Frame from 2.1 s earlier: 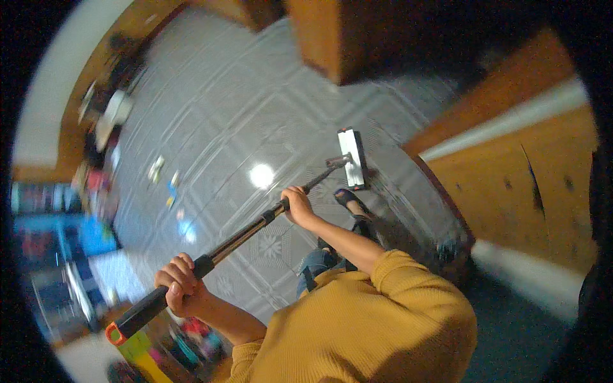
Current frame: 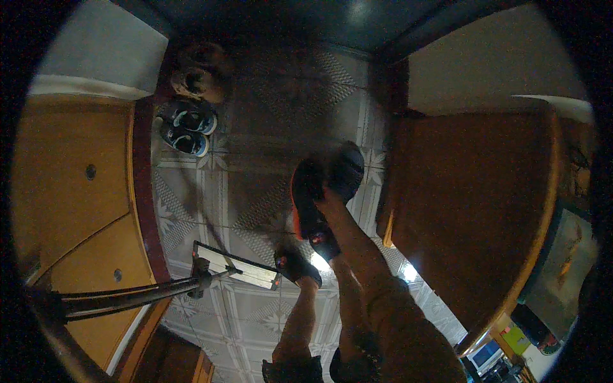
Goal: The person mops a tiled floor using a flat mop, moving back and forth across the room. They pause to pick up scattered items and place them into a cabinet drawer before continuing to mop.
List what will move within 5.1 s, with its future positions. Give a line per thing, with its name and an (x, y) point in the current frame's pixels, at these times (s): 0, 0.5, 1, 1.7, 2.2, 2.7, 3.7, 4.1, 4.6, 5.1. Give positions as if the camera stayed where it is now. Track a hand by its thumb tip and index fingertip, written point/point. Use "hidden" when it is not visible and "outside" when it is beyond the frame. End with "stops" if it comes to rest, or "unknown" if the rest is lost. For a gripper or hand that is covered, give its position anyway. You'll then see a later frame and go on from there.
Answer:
flat mop with orange-tipped handle: hidden hidden (130, 322) outside hidden hidden outside outside outside outside
pair of dark slippers with red soles: (326, 187) (329, 178) (325, 175) (180, 230) stops
right hand: (312, 198)/(316, 184) (327, 171)/(324, 167) (320, 176)/(325, 172) (207, 253)/(209, 253) outside outside outside outside outside outside

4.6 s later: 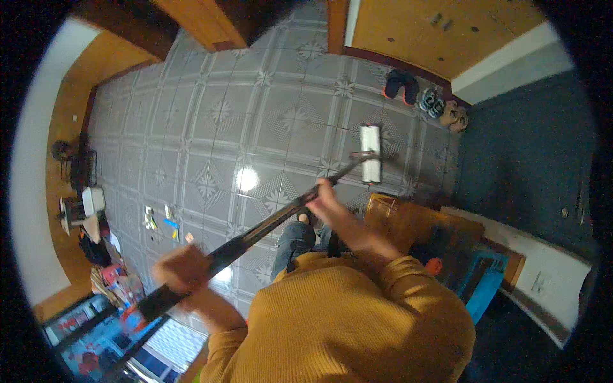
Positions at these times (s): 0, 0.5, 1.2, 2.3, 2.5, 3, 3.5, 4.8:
flat mop with orange-tipped handle: (283, 214) (253, 246) (156, 310) (126, 291) (127, 298) (137, 311) (154, 313) (167, 316)
small pile of blue, yellow and white litter: (172, 224) (172, 224) (172, 224) (172, 224) (106, 265) (165, 246) stops
left hand: (187, 306)/(185, 290) (187, 292)/(191, 295) (144, 355)/(148, 356) (102, 325)/(105, 328) (107, 329)/(111, 331) (126, 358)/(129, 357) (129, 342)/(133, 345) (138, 334)/(139, 335)
right hand: (318, 178)/(313, 184) (290, 209)/(293, 210) (165, 280)/(167, 280) (147, 267)/(147, 268) (144, 279)/(145, 280) (150, 283)/(153, 287) (171, 273)/(172, 277) (194, 291)/(194, 291)

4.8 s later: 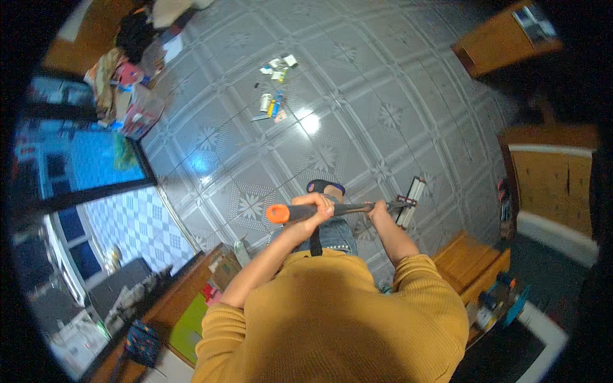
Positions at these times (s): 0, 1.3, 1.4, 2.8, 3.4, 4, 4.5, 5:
flat mop with orange-tipped handle: (350, 208) (430, 257) (433, 256) (353, 265) (358, 284) (298, 284) (351, 269) (428, 248)
left hand: (329, 210)/(319, 214) (440, 279)/(438, 277) (444, 278)/(441, 276) (291, 346)/(284, 345) (355, 312)/(348, 309) outside/(216, 381) (345, 318)/(345, 303) (443, 235)/(438, 234)
right hand: (375, 199)/(368, 198) (430, 247)/(427, 245) (433, 247)/(430, 245) (349, 232)/(343, 235) (375, 266)/(370, 268) (297, 237)/(284, 243) (355, 235)/(343, 241) (392, 277)/(388, 276)

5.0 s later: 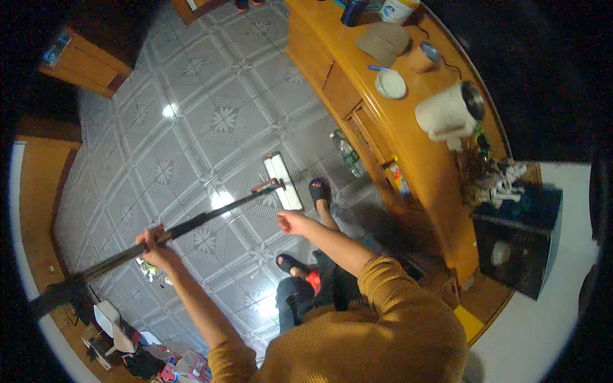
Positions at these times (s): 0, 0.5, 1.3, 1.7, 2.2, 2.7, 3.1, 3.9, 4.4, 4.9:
flat mop with orange-tipped handle: (177, 232) (225, 218) (224, 224) (234, 225) (240, 248) (320, 225) (359, 221) (372, 297) (434, 292) (446, 271)
clear plastic water bottle with green label: (348, 154) (340, 142) (360, 184) (366, 236) (451, 286) (486, 283) stops
left hand: (146, 232)/(150, 235) (202, 233)/(203, 235) (194, 248)/(193, 248) (184, 233)/(183, 228) (197, 247)/(190, 235) (311, 199)/(297, 195) (362, 186)/(342, 210) (390, 380)/(379, 369) (470, 353)/(469, 343) (485, 327)/(480, 313)
right hand: (279, 211)/(276, 219) (338, 145)/(337, 141) (359, 183)/(368, 185) (376, 231)/(386, 228) (471, 292)/(479, 291) (503, 286)/(503, 294) (497, 285)/(502, 289) (351, 261)/(361, 256) (407, 257)/(412, 258) (414, 244)/(423, 245)

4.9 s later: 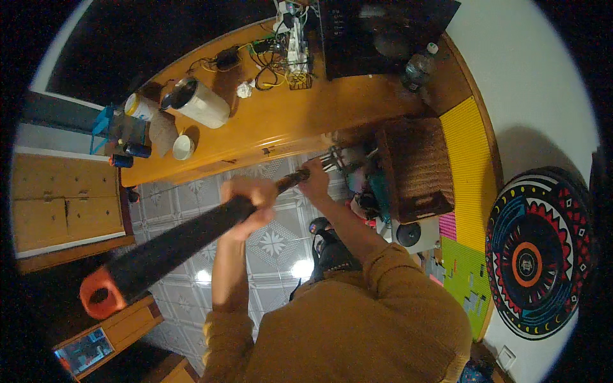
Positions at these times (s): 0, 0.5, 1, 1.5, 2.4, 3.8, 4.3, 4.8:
flat mop with orange-tipped handle: (287, 181) (208, 280) (260, 252) (228, 320) (226, 264) (261, 315) outside outside
left hand: (271, 210)/(252, 212) (171, 329)/(169, 327) (220, 304)/(213, 295) (201, 358)/(206, 363) (196, 301)/(204, 306) (252, 367)/(258, 368) outside outside
right hand: (298, 177)/(302, 167) (228, 263)/(228, 257) (279, 232)/(281, 223) (246, 294)/(246, 290) (245, 235)/(244, 232) (276, 281)/(271, 278) (329, 368)/(325, 369) (344, 367)/(338, 370)

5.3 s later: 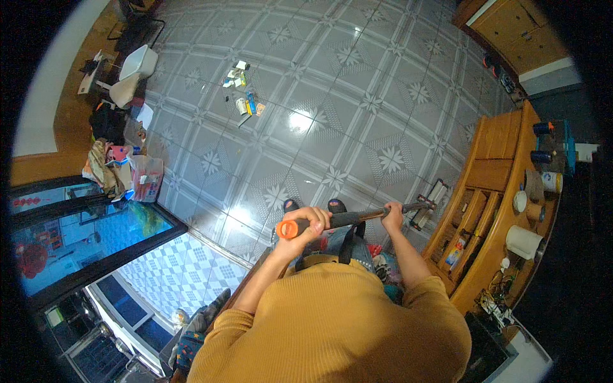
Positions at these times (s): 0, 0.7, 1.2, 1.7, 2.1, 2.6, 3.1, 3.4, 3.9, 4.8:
flat mop with orange-tipped handle: (359, 216) (167, 229) (166, 243) (335, 238) (256, 221) (136, 212) (185, 182) (207, 137) (152, 175) (389, 299)
left hand: (318, 226)/(311, 230) (105, 290)/(111, 294) (86, 295)/(90, 298) (281, 232)/(279, 235) (143, 229)/(144, 229) (66, 273)/(68, 276) (110, 215)/(114, 219) (124, 152)/(127, 160) (75, 229)/(84, 236) (500, 382)/(503, 372)
right hand: (383, 213)/(386, 206) (196, 216)/(196, 210) (197, 231)/(200, 226) (358, 237)/(362, 234) (285, 219)/(289, 215) (163, 200)/(165, 197) (240, 169)/(242, 164) (264, 134)/(265, 129) (205, 153)/(202, 150) (368, 255)/(365, 262)

